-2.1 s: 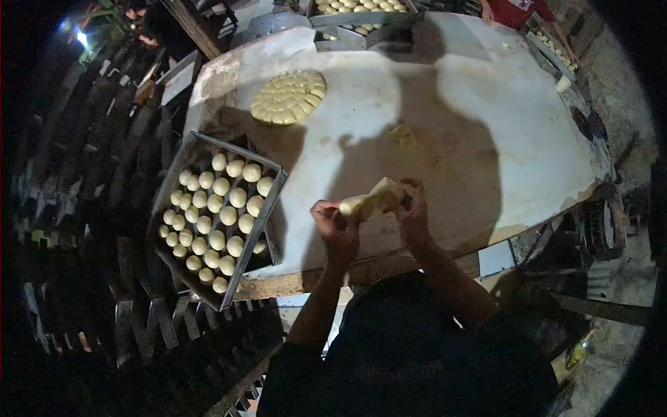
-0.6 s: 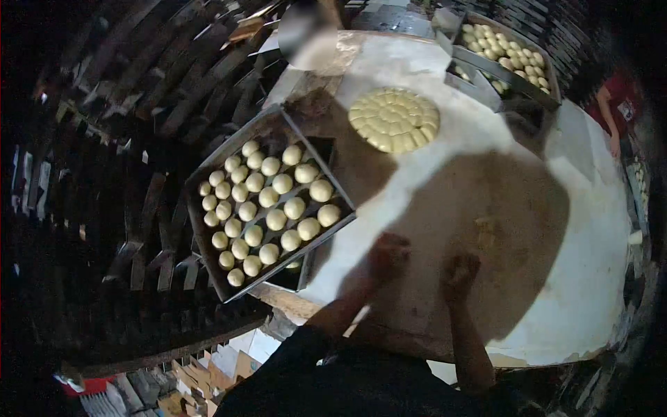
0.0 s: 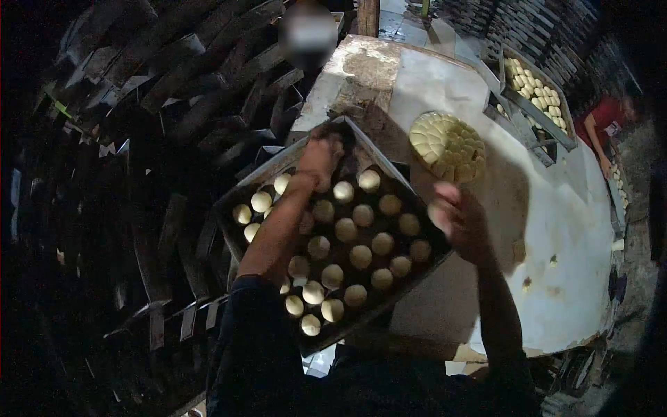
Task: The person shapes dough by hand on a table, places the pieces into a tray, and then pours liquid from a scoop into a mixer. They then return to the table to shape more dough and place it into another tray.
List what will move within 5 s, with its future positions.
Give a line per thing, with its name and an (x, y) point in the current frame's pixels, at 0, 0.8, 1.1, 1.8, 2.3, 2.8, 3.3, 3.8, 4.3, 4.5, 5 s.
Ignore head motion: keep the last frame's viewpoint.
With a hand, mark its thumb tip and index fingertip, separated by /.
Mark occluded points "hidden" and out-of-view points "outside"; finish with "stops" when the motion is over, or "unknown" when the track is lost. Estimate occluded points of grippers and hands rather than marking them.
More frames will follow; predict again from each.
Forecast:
empty metal tray with dark round marks: hidden hidden hidden hidden hidden hidden hidden hidden (115, 252) (116, 273) (275, 290)
dough ball: (325, 144) (354, 164) (354, 164) (354, 164) (354, 164) (354, 164) (354, 164) (354, 164) (354, 164) (354, 164) hidden
dough ball: (444, 208) (337, 151) (337, 151) (337, 151) (337, 151) (337, 151) (337, 151) (337, 151) (337, 151) (337, 151) hidden
dough ball: hidden hidden (528, 271) (427, 317) (431, 323) (426, 308) (426, 328) (327, 147) (323, 155) (323, 155) hidden
dough ball: hidden hidden hidden (504, 330) (494, 328) (511, 307) (516, 314) (400, 179) (445, 230) (477, 273) (521, 311)
left hand: (337, 158)/(338, 145) (524, 241)/(515, 226) (539, 279)/(530, 270) (438, 319)/(441, 314) (445, 327)/(448, 320) (447, 306)/(446, 300) (440, 332)/(449, 316) (346, 151)/(345, 138) (132, 310)/(132, 309) (147, 339)/(153, 335) outside
right hand: (439, 211)/(441, 192) (501, 319)/(504, 318) (518, 326)/(518, 322) (497, 326)/(501, 320) (485, 327)/(488, 318) (503, 304)/(506, 296) (508, 307)/(507, 304) (402, 182)/(406, 156) (428, 224)/(431, 214) (464, 270)/(469, 264) (514, 306)/(517, 305)

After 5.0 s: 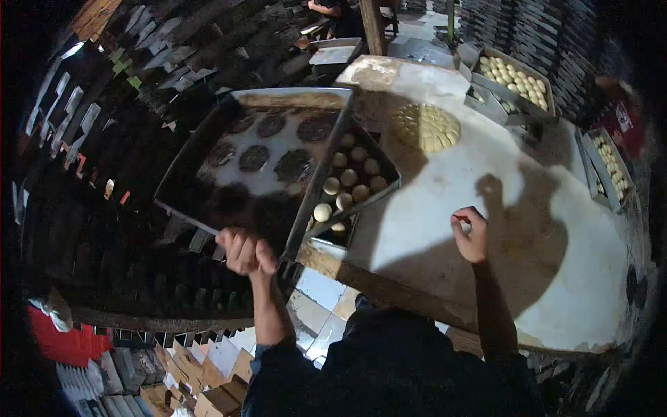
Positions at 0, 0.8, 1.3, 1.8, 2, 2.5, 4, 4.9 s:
empty metal tray with dark round marks: (261, 169) (303, 163) stops
round slab of divided dough: (426, 127) (426, 127) (426, 127) (427, 130) (430, 126) (469, 162) (463, 194) (463, 194)
dough ball: (466, 226) (472, 245) hidden hidden hidden hidden hidden hidden
dough ball: hidden hidden hidden hidden hidden hidden (430, 269) (381, 235)
dough ball: hidden hidden hidden hidden hidden hidden (460, 284) (510, 274)
left hand: (259, 240)/(258, 241) (314, 230)/(310, 237) (450, 132)/(438, 119) (417, 107)/(418, 109) (422, 106)/(421, 108) (448, 138)/(447, 131) (435, 272)/(433, 263) (394, 235)/(396, 228)
right hand: (455, 218)/(458, 217) (468, 237)/(469, 235) (467, 136)/(468, 131) (440, 112)/(439, 105) (448, 111)/(444, 106) (500, 146)/(498, 138) (462, 289)/(468, 285) (512, 262)/(517, 259)

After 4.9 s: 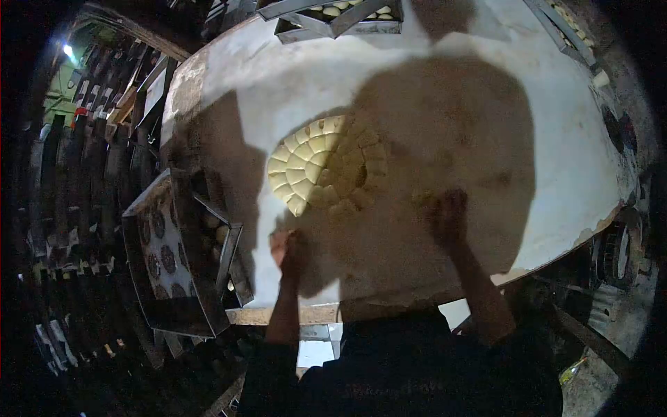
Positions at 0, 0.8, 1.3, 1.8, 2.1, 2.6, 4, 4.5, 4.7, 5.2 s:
dough ball: (286, 246) (294, 299) (194, 312) stops
dough ball: (446, 212) (477, 237) (207, 310) stops
dough ball: hidden hidden hidden hidden (292, 185) (276, 246) (288, 253) (285, 240) (327, 260) (180, 294)
dough ball: hidden hidden hidden hidden hidden (427, 252) (462, 217) (463, 201) (447, 225) (228, 297)
left hand: (292, 245)/(291, 235) (299, 310)/(297, 293) (190, 321)/(179, 302) (283, 232)/(278, 227) (294, 176)/(281, 186) (283, 254)/(270, 251) (298, 246)/(294, 243) (293, 237)/(290, 232) (333, 264)/(330, 253) (174, 307)/(168, 293)
right hand: (433, 213)/(439, 205) (444, 238)/(447, 235) (188, 336)/(181, 327) (411, 257)/(418, 254) (421, 252)/(426, 249) (409, 260)/(413, 260) (446, 220)/(454, 202) (447, 194)/(457, 193) (427, 227)/(435, 222) (195, 328)/(188, 311)

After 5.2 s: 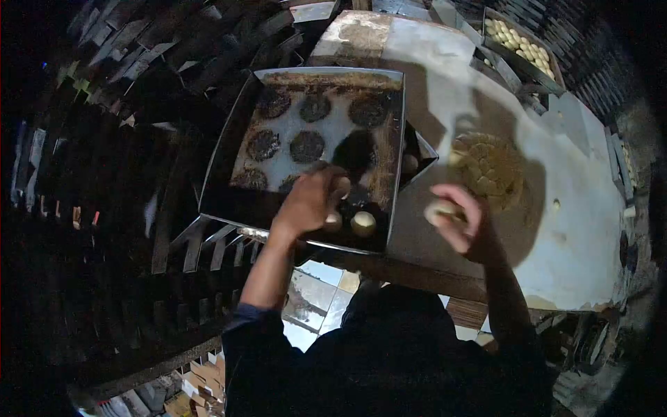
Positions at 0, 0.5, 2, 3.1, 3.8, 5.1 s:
dough ball: (440, 213) (369, 195) stops
dough ball: hidden hidden (433, 241) (445, 249) (443, 266) hidden
dough ball: hidden hidden (499, 263) (521, 271) (537, 258) (374, 166)
left hand: (339, 192)/(343, 172) (499, 242)/(504, 215) (444, 246)/(439, 241) (467, 249)/(466, 243) (447, 277)/(464, 259) (467, 139)/(459, 132)
right hand: (436, 220)/(438, 196) (474, 227)/(477, 226) (511, 265)/(513, 262) (520, 260)/(525, 252) (528, 247)/(523, 246) (528, 259)/(530, 259)

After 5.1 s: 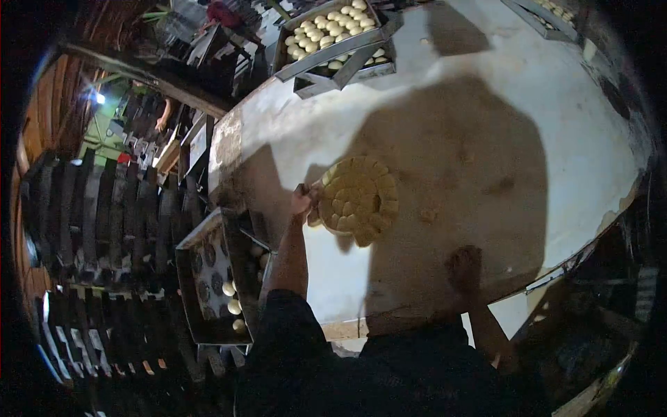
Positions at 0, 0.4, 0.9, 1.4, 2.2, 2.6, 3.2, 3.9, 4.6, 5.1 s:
dough ball: (311, 198) (301, 220) (344, 266) (312, 256) (323, 284) (332, 300) (305, 329) (225, 270) stops
dough ball: hidden hidden (428, 303) (480, 262) (482, 232) (489, 238) (470, 253) (233, 264) stops
dough ball: hidden hidden hidden hidden hidden hidden hidden hidden (353, 256) (354, 274)
left hand: (315, 189)/(310, 185) (297, 222)/(288, 224) (348, 258)/(337, 251) (318, 262)/(306, 249) (331, 276)/(327, 274) (343, 294)/(338, 288) (296, 338)/(299, 321) (222, 322)/(209, 309) (369, 232)/(362, 237) (352, 279)/(354, 267)
right hand: (451, 255)/(456, 252) (448, 258)/(454, 254) (406, 308)/(407, 298) (462, 262)/(470, 262) (461, 233)/(466, 217) (472, 238)/(477, 226) (435, 253)/(437, 254) (286, 292)/(288, 286) (465, 246)/(471, 244) (450, 266)/(456, 261)

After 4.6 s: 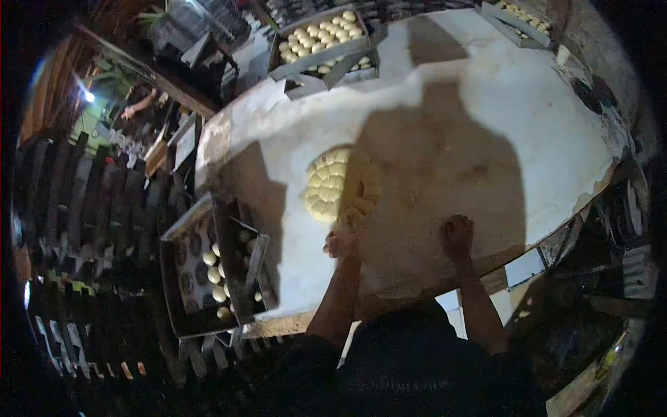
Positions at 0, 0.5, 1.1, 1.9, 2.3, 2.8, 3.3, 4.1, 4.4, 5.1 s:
dough ball: (337, 240) (340, 252) (335, 273) (318, 291) (332, 286) (335, 283) (204, 241) stops
dough ball: hidden hidden (388, 256) (460, 245) (451, 239) (452, 223) (222, 231) (215, 230) stops
small dough piece: hidden hidden hidden hidden hidden hidden hidden (361, 226) (363, 221) (293, 311)
left hand: (353, 215)/(345, 223) (337, 258)/(338, 248) (336, 279)/(330, 273) (331, 280)/(327, 274) (341, 277)/(336, 269) (344, 286)/(339, 273) (206, 242)/(202, 231) (373, 225)/(362, 223) (370, 216)/(364, 217) (301, 308)/(296, 304)
right hand: (445, 224)/(450, 222) (432, 245)/(437, 241) (387, 259)/(392, 252) (441, 225)/(445, 213) (434, 237)/(438, 220) (431, 226)/(432, 217) (195, 250)/(191, 234) (408, 237)/(413, 234) (426, 234)/(430, 231) (390, 210)/(398, 199)

